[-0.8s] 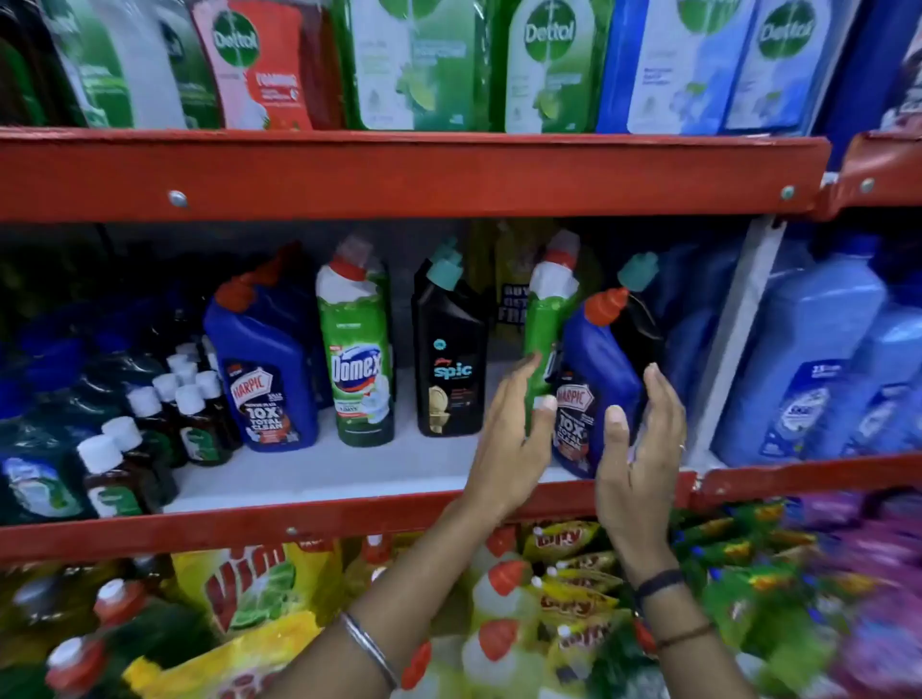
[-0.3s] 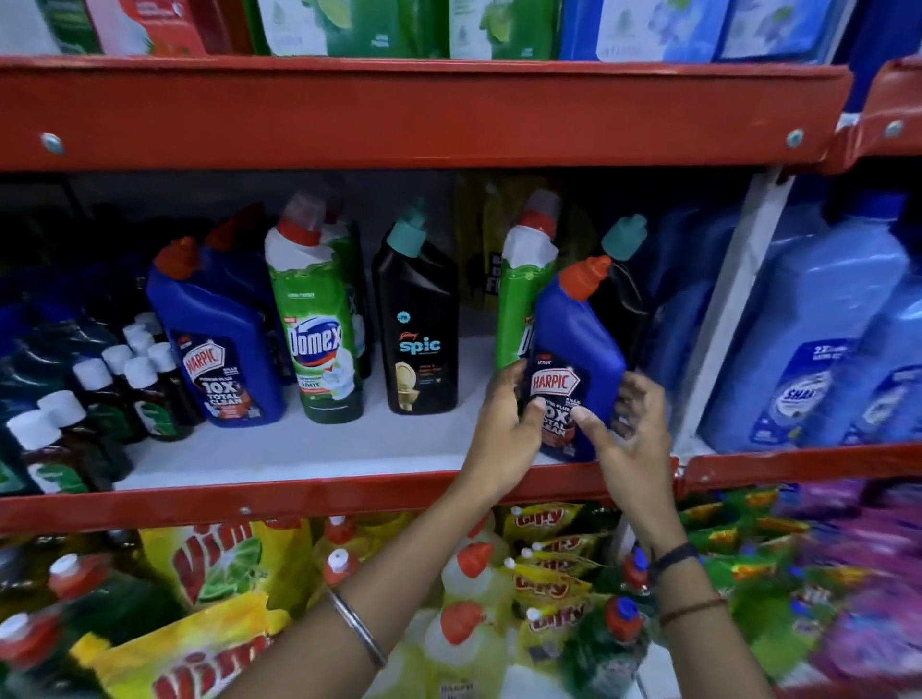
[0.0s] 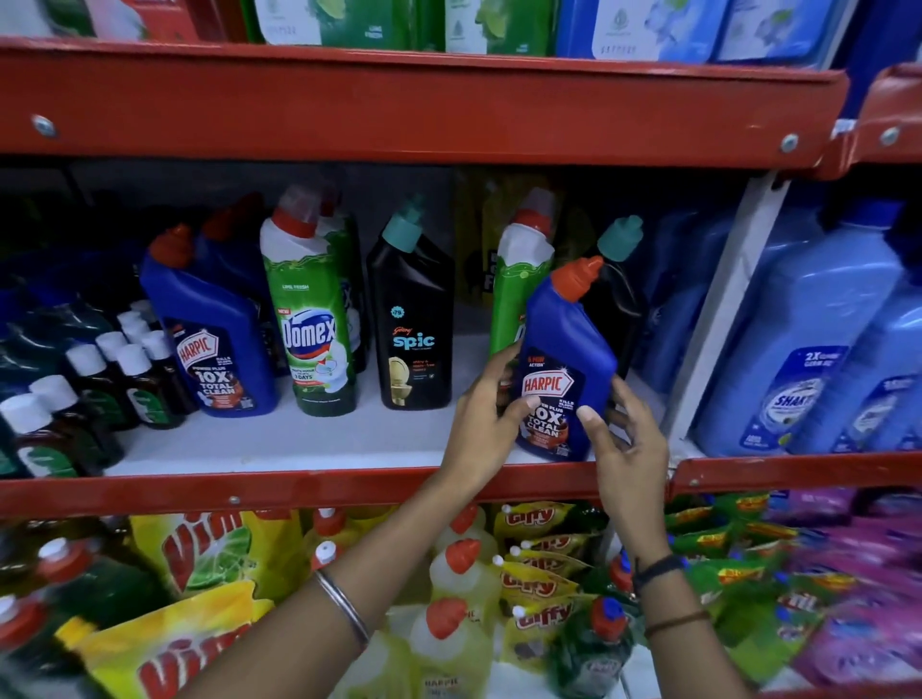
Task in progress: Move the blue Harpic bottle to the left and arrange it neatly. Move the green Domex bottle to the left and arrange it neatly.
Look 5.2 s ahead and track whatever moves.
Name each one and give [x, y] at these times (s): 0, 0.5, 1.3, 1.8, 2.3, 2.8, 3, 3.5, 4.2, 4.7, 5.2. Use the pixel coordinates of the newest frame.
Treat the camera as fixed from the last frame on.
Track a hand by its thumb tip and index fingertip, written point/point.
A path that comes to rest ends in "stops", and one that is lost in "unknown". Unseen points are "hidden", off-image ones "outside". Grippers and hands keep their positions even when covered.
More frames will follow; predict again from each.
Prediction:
blue Harpic bottle: [562, 368] [452, 354] [184, 362] [170, 373] stops
green Domex bottle: [516, 291] [516, 291] [516, 291] [516, 291] [516, 291] [521, 304] [519, 313] [473, 321] [297, 331] [278, 335] [286, 337]
left hand: [533, 397]/[522, 344] [419, 395]/[405, 336] [148, 404]/[116, 351] [142, 412]/[98, 364] [435, 394]/[428, 352] [494, 390]/[487, 323] [489, 375]/[478, 318] [450, 381]/[425, 316] [277, 393]/[243, 331] [265, 392]/[229, 343] [503, 332]/[512, 308]
right hand: [585, 410]/[608, 373] [479, 397]/[502, 352] [210, 397]/[232, 352] [216, 411]/[237, 372] [519, 364]/[513, 351] [532, 373]/[544, 326] [536, 374]/[544, 332] [482, 370]/[505, 339] [311, 384]/[333, 348] [326, 394]/[340, 359] [592, 377]/[613, 347]

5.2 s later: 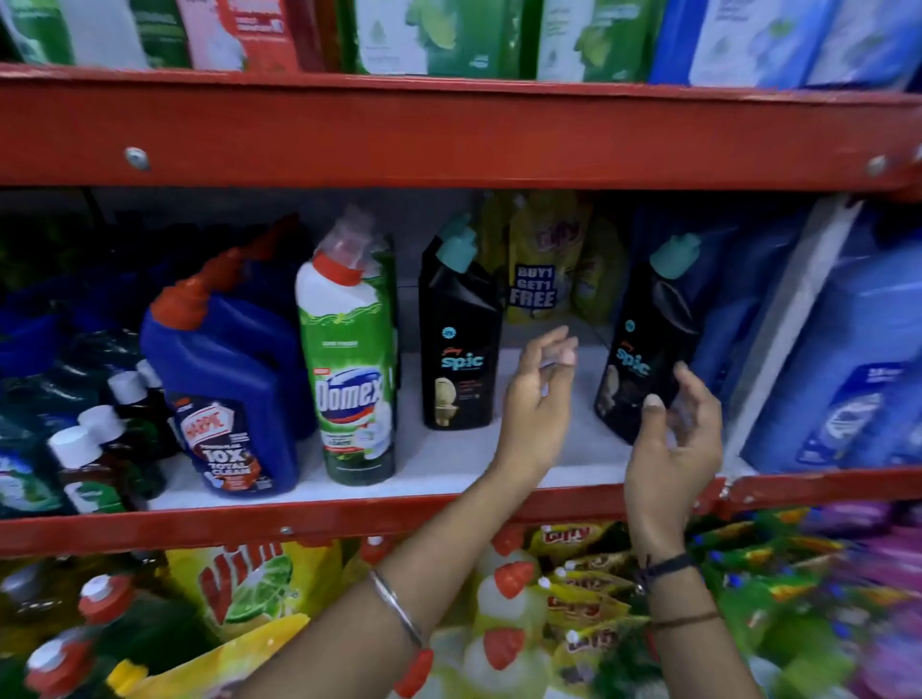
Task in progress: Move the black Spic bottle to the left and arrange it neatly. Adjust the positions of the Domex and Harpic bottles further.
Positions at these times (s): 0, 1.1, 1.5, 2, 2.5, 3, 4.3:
black Spic bottle: [648, 346] [568, 344] [496, 364] [482, 370] [474, 372] stops
left hand: [568, 353]/[577, 328] [522, 398]/[529, 309] [456, 431]/[447, 343] [434, 393]/[431, 354] [415, 407]/[426, 352] [306, 431]/[338, 373] [96, 432]/[154, 376]
right hand: [659, 396]/[680, 366] [586, 384]/[611, 350] [516, 401]/[530, 362] [532, 399]/[521, 376] [547, 398]/[513, 382] [515, 435]/[488, 399] [258, 437]/[279, 393]

